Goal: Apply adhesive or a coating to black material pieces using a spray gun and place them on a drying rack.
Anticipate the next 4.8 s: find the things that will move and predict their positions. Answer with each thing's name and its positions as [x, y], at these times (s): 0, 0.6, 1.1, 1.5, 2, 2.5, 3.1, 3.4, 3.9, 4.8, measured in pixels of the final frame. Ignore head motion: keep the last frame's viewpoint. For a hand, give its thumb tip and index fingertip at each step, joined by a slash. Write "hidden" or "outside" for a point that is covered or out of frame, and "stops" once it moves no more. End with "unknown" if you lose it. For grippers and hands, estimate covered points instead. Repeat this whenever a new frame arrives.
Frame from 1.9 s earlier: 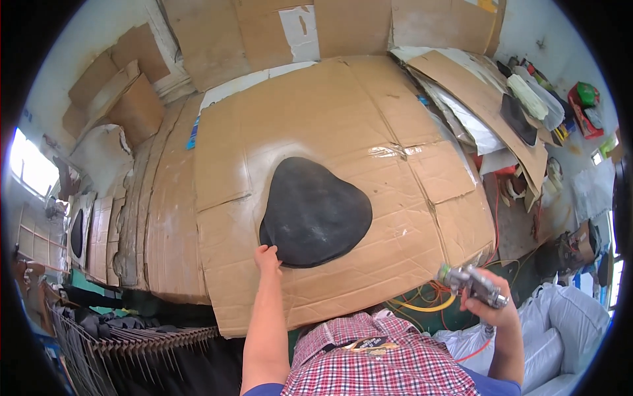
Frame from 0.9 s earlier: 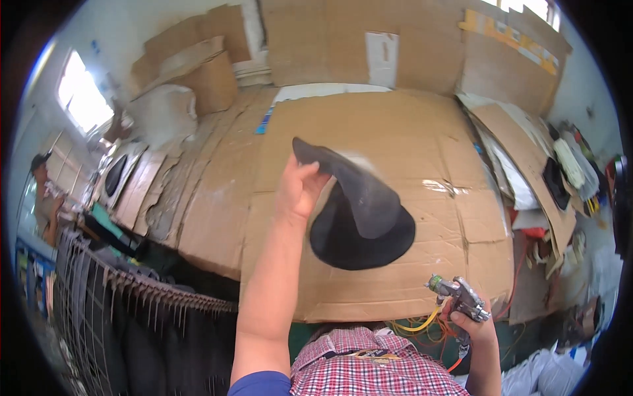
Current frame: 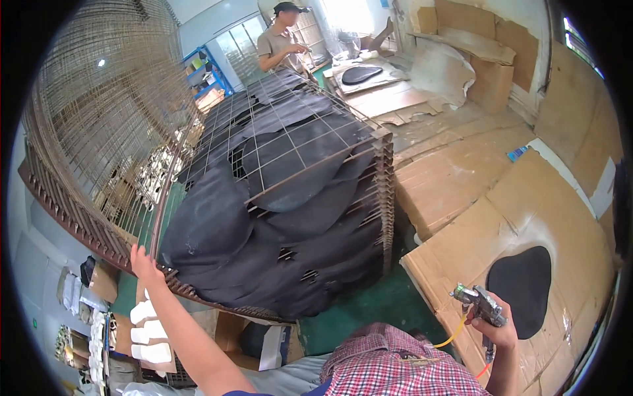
metal spray gun: [483, 305] outside outside outside outside outside outside outside outside [515, 357]
black saddle-shaped piece: [521, 289] [521, 289] [521, 289] [521, 289] [521, 289] [521, 289] [530, 293] [528, 292] [535, 292] [538, 191]
left hand: [144, 246]/[135, 241] [393, 193]/[391, 178] [448, 239]/[452, 231] [440, 253]/[444, 247] [450, 260]/[452, 257] [474, 272]/[476, 268] [481, 273]/[480, 272] [483, 275]/[483, 270] [499, 276]/[501, 262] [500, 122]/[499, 111]
right hand: [474, 325]/[476, 297] outside/[525, 390] outside outside/[530, 388] outside outside/[531, 395] outside outside outside [501, 361]/[517, 345]

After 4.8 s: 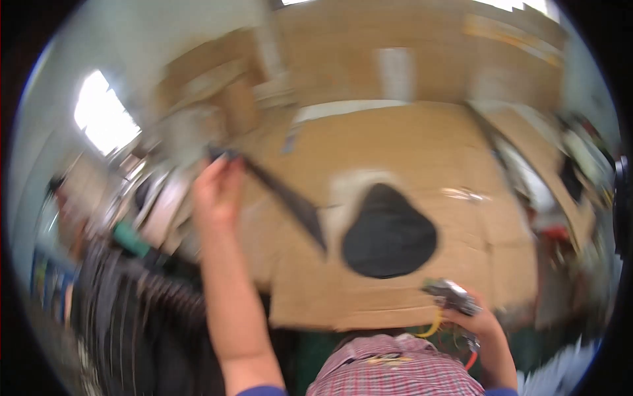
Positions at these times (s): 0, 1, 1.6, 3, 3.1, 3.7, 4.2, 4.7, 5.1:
metal spray gun: [452, 296] [400, 298] [437, 298] [510, 302] [522, 301] [525, 298] [516, 306] [529, 289] [529, 307]
black saddle-shaped piece: [287, 198] [116, 353] [116, 370] hidden hidden hidden hidden hidden hidden
left hand: [212, 164]/[205, 153] outside [136, 292]/[123, 291] [290, 284]/[287, 278] [292, 286]/[289, 281] [335, 274]/[334, 271] [349, 264]/[342, 257] [350, 258]/[346, 256] [357, 262]/[347, 258]
right hand: [443, 314]/[441, 288] [402, 320]/[387, 294] [433, 318]/[427, 296] [498, 318]/[503, 290] [508, 316]/[514, 288] [511, 321]/[514, 292] [507, 321]/[509, 292] [518, 305]/[520, 282] [521, 324]/[522, 296]

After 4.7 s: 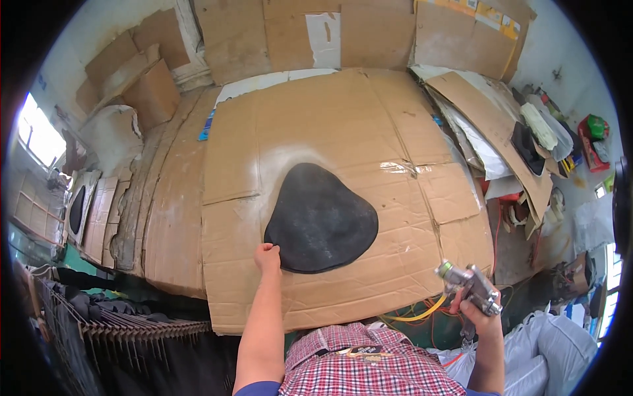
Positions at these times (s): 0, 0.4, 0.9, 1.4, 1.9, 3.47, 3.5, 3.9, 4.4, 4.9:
metal spray gun: [474, 287] [476, 305] [454, 263] [322, 274] [216, 314] [457, 316] [452, 321] [418, 300] [448, 320] [443, 311]
black saddle-shaped piece: [319, 220] [323, 219] [313, 188] hidden hidden hidden hidden hidden hidden hidden
left hand: [277, 246]/[273, 244] [285, 250]/[275, 246] [278, 191]/[267, 171] unknown
right hand: [460, 306]/[463, 277] [466, 325]/[466, 292] [445, 280]/[444, 257] [326, 296]/[312, 272] [222, 337]/[217, 316] [438, 329]/[445, 300] [435, 336]/[443, 307] [401, 320]/[407, 290] [435, 338]/[440, 308] [437, 324]/[433, 295]

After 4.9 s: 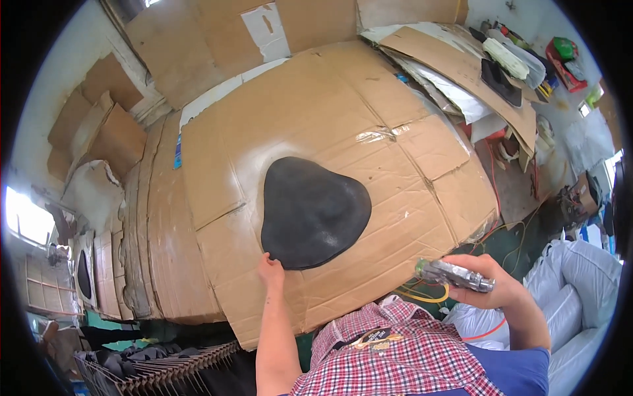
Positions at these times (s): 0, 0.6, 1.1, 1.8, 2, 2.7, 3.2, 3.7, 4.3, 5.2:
metal spray gun: [456, 275] [482, 264] [494, 263] [484, 258] [464, 241] [311, 293] [254, 342] [276, 327] [304, 291] [320, 287]
black saddle-shaped piece: [313, 213] [313, 212] [312, 212] [311, 208] [307, 192] [73, 332] outside stops
left hand: [275, 260]/[268, 254] [274, 253]/[270, 252] [283, 254]/[274, 250] [285, 246]/[276, 237] [278, 208]/[268, 195] unknown
right hand: [453, 290]/[441, 262] [476, 282]/[472, 253] [485, 285]/[483, 251] [476, 278]/[471, 245] [459, 263]/[450, 231] [321, 314]/[307, 292] [268, 360]/[245, 338] [288, 345]/[271, 327] [317, 309]/[292, 293] [332, 305]/[309, 288]

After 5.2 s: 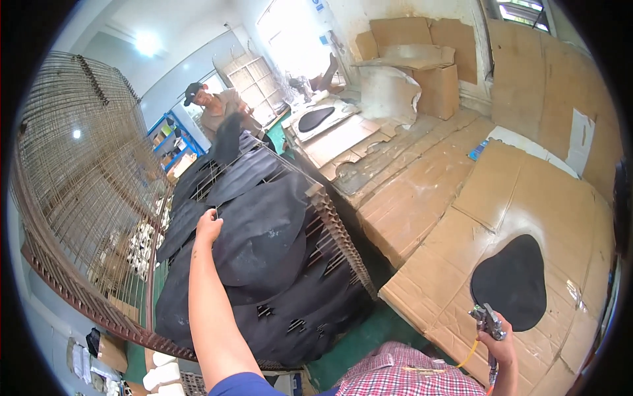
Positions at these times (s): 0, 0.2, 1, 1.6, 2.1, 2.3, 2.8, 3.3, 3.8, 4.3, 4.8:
metal spray gun: [490, 321] [484, 321] [540, 373] outside outside outside [541, 395] [544, 392] outside hidden [548, 395]
black saddle-shaped piece: [511, 283] [511, 283] [511, 283] [511, 283] [511, 283] [511, 283] [511, 283] [511, 283] [524, 286] [521, 284] [558, 265]
left hand: [219, 222]/[214, 211] [218, 226]/[220, 219] [358, 231]/[355, 215] [436, 271]/[439, 258] [431, 282]/[434, 274] [434, 286]/[437, 278] [454, 289]/[456, 284] [467, 281]/[467, 274] [473, 279]/[472, 278] [470, 287]/[464, 275] [527, 241]/[529, 222]
right hand: [480, 337]/[484, 314] [474, 336]/[479, 314] [526, 378]/[539, 362] outside/[522, 389] outside/[535, 395] outside/[521, 385] outside/[547, 381] outside/[544, 381] outside outside outside/[551, 387]

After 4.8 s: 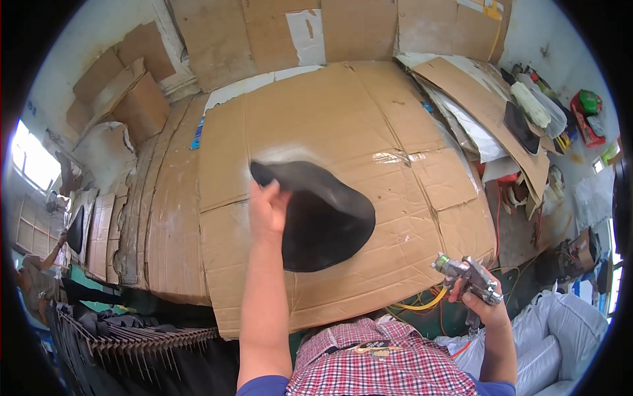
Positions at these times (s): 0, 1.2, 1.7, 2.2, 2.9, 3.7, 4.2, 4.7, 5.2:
metal spray gun: [472, 277] [465, 301] [449, 348] [463, 340] [489, 305] [454, 266] [340, 287] [331, 295] [383, 301]
black saddle-shaped piece: [318, 190] [168, 310] [175, 324] [183, 328] [196, 327] [202, 313] hidden outside hidden
left hand: [275, 186]/[263, 166] [132, 320]/[128, 314] [138, 321]/[131, 316] [148, 328]/[133, 312] [148, 339]/[143, 333] [116, 336]/[100, 323] unknown
right hand: [464, 297]/[464, 265] [450, 320]/[457, 284] [433, 369]/[442, 328] [447, 359]/[456, 325] [477, 327]/[479, 297] [451, 287]/[440, 260] [350, 305]/[326, 289] [339, 312]/[323, 293] [374, 315]/[375, 297]

